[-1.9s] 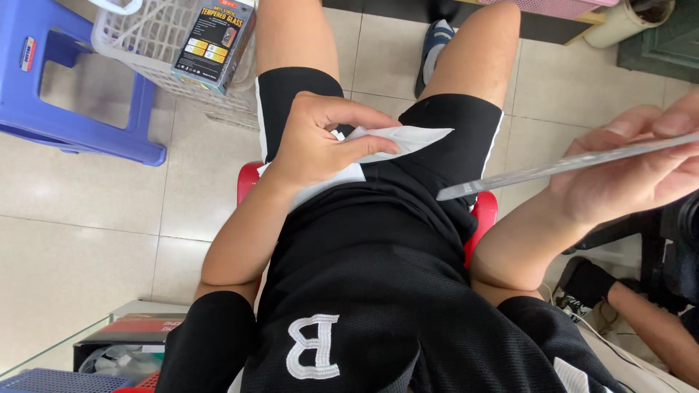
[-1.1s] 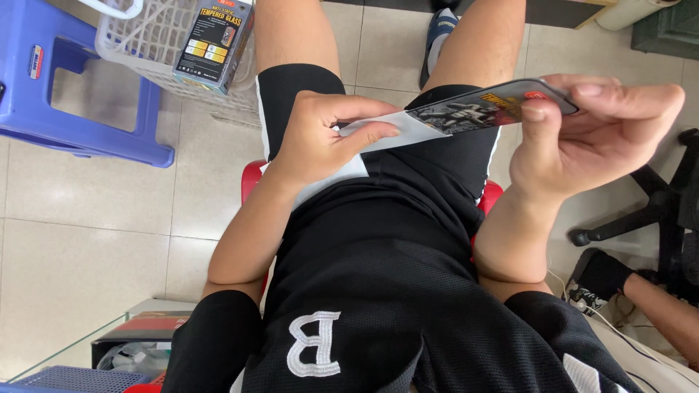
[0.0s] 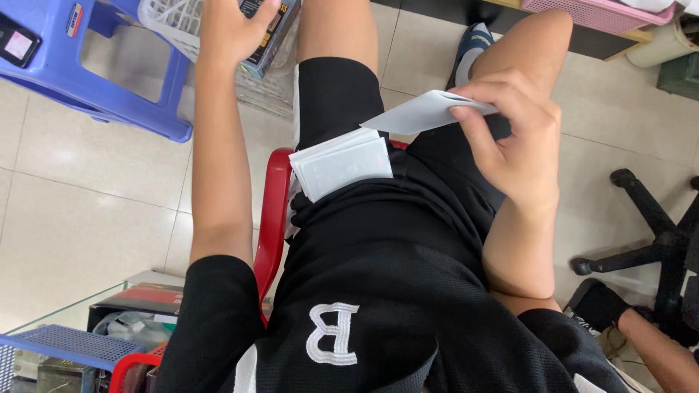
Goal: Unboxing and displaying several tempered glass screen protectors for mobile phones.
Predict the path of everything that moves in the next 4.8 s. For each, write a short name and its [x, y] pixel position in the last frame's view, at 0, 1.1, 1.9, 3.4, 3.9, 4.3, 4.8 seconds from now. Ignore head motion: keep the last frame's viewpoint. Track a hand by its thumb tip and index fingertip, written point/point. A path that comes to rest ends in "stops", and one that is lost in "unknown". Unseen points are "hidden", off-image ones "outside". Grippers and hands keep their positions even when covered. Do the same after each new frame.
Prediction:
tempered glass retail box: [269, 35] [366, 96] [393, 132] [263, 25] [259, 36] stops
white protective sleeve: [428, 112] [509, 161] [462, 152] hidden hidden hidden hidden
white protective sleeve: [345, 169] [345, 169] [345, 169] [344, 167] [371, 150] [414, 166] [414, 183]
left hand: [272, 3]/outside [371, 128]/[329, 57] [381, 156]/[378, 82] [273, 49]/outside [323, 36]/outside [408, 203]/[447, 154] [407, 219]/[439, 170]
right hand: [454, 108]/[457, 100] [579, 192]/[635, 204] [492, 171]/[581, 99] [371, 165]/[373, 137] [397, 132]/[394, 122] [453, 151]/[485, 139] [465, 182]/[488, 176]

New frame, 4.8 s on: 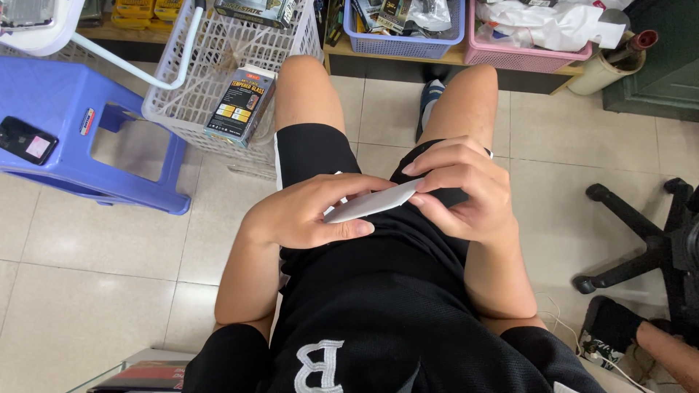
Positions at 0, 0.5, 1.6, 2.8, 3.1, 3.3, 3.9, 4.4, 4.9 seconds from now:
printed glass screen protector: hidden hidden hidden [353, 147] [344, 143] [346, 139] [344, 141] [372, 149] [397, 167]
white protective sleeve: [374, 202] [369, 207] [377, 209] [314, 128] [300, 127] [303, 121] [299, 118] [339, 118] [382, 139]
left hand: [370, 232]/[391, 188] [366, 235]/[395, 194] [368, 236]/[392, 204] [297, 159]/[384, 151] [286, 160]/[374, 142] [292, 152]/[377, 140] [287, 145]/[370, 136] [334, 142]/[389, 158] [370, 159]/[424, 162]
right hand: [409, 191]/[424, 182] [407, 187]/[415, 181] [430, 204]/[435, 193] [385, 365]/[353, 366] [459, 386]/[452, 392] outside/[449, 386] [347, 270]/[309, 222] [398, 214]/[350, 139] [432, 121]/[411, 74]

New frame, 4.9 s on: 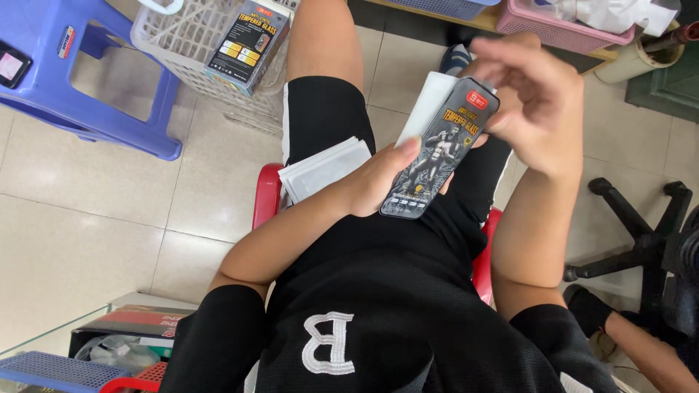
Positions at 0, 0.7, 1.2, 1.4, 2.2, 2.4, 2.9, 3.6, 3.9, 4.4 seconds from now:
tempered glass retail box: [248, 45] [248, 45] [248, 45] [248, 45] [248, 45] [248, 45] [248, 45] [248, 45] [254, 42] [317, 71]
printed glass screen protector: [440, 147] [578, 170] [567, 159] [561, 158] [522, 152] [516, 151] [464, 127] hidden hidden hidden
white protective sleeve: [426, 111] [414, 162] [419, 163] [418, 161] [412, 154] [411, 152] [410, 143] [422, 121] [436, 109] [497, 80]
left hand: [414, 136]/[468, 145] [412, 151]/[424, 144] [418, 161]/[421, 139] [419, 161]/[420, 139] [416, 147]/[416, 128] [415, 143]/[416, 127] [418, 138]/[417, 127] [334, 45]/[326, 43] [265, 69]/[220, 27] [313, 111]/[279, 35]
right hand: [511, 104]/[489, 37] [650, 178]/[684, 162] [621, 174]/[679, 161] [616, 170]/[697, 155] [568, 151]/[648, 144] [560, 152]/[630, 147] [471, 121]/[506, 101] [448, 120]/[462, 95] [466, 111]/[481, 107] [530, 111]/[557, 119]

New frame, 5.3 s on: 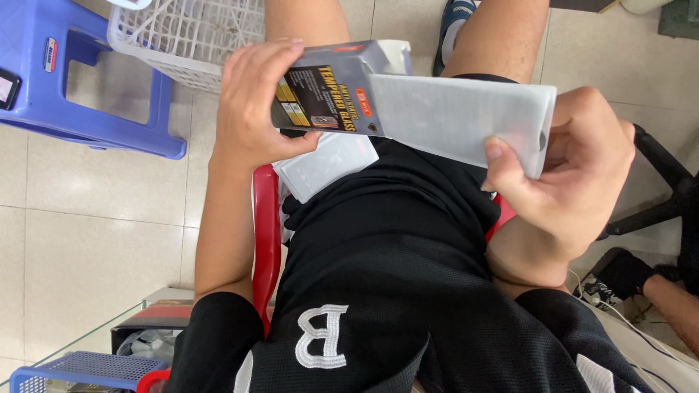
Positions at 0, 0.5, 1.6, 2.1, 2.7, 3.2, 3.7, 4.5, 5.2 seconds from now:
tempered glass retail box: [333, 93] [328, 95] [284, 58] [239, 44] [184, 26] stops
white protective sleeve: [461, 119] [433, 105] hidden hidden hidden hidden hidden hidden hidden
white protective sleeve: [331, 164] [331, 164] [331, 164] [322, 155] [375, 112] [411, 186] [406, 200] [396, 182] [398, 175]
left hand: [321, 118]/[297, 51] [333, 132]/[305, 51] [294, 97]/[245, 25] unknown
right hand: [502, 138]/[543, 132] [488, 132]/[535, 64] [407, 118]/[405, 66] [349, 148]/[357, 125] [407, 95]/[419, 75] [471, 172]/[472, 162] [442, 188]/[471, 171] [447, 177]/[437, 168] [439, 170]/[439, 161]

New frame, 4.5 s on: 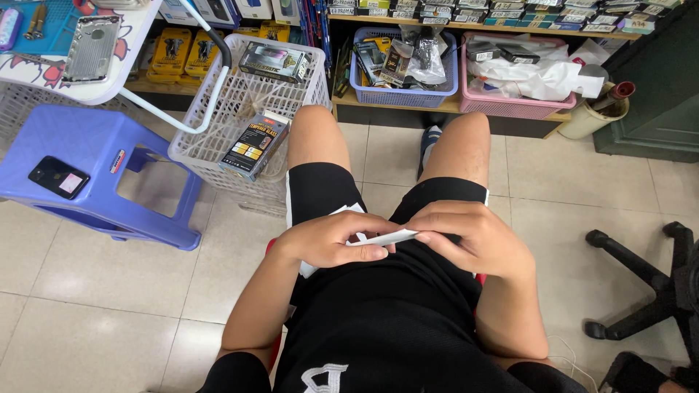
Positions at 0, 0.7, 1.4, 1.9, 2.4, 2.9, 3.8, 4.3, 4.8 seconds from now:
printed glass screen protector: hidden hidden hidden hidden hidden [438, 186] [399, 203] [380, 177] [384, 194]
white protective sleeve: [384, 238] [386, 236] [387, 240] [382, 234] [386, 227] [379, 219] [373, 178] [349, 154] [361, 161]
left hand: [383, 255]/[404, 238] [386, 250]/[402, 237] [385, 252]/[400, 252] [375, 239]/[398, 238] [385, 236]/[398, 236] [375, 227]/[383, 234] [361, 197]/[417, 203] [344, 170]/[389, 179] [350, 176]/[401, 185]
right hand: [421, 235]/[413, 229] [415, 232]/[414, 225] [423, 233]/[427, 225] [426, 218]/[420, 216] [414, 220]/[416, 209] [472, 173]/[480, 170] [427, 180]/[452, 138] [371, 293]/[347, 241] [408, 262]/[363, 194]

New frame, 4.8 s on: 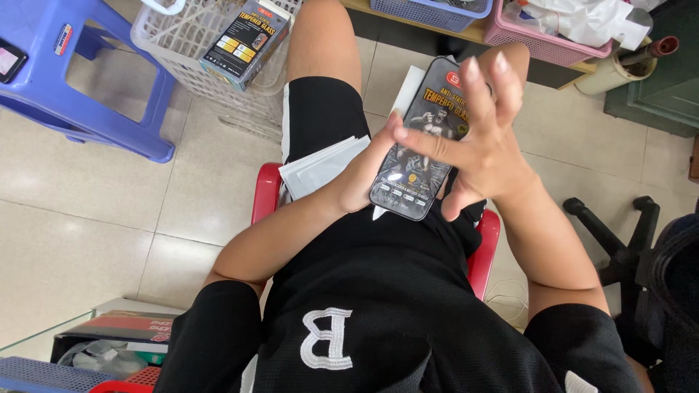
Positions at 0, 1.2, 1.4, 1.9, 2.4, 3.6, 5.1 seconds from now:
tempered glass retail box: [247, 44] [247, 44] [247, 44] [247, 44] [247, 44] [247, 44] [339, 100]
printed glass screen protector: [426, 140] [499, 147] [557, 158] [563, 154] [541, 151] [448, 122] hidden
white protective sleeve: [407, 93] [416, 150] [421, 157] [426, 150] [423, 148] [417, 137] [459, 104]
left hand: [390, 110]/[446, 131] [417, 149]/[424, 139] [422, 158]/[428, 143] [413, 146]/[429, 134] [403, 142]/[425, 129] [418, 139]/[416, 130] [341, 134]/[320, 61]
right hand: [445, 225]/[402, 136] [533, 134]/[547, 128] [623, 155]/[652, 139] [625, 160]/[652, 147] [601, 157]/[629, 147] [478, 124]/[486, 122] [517, 134]/[556, 139]

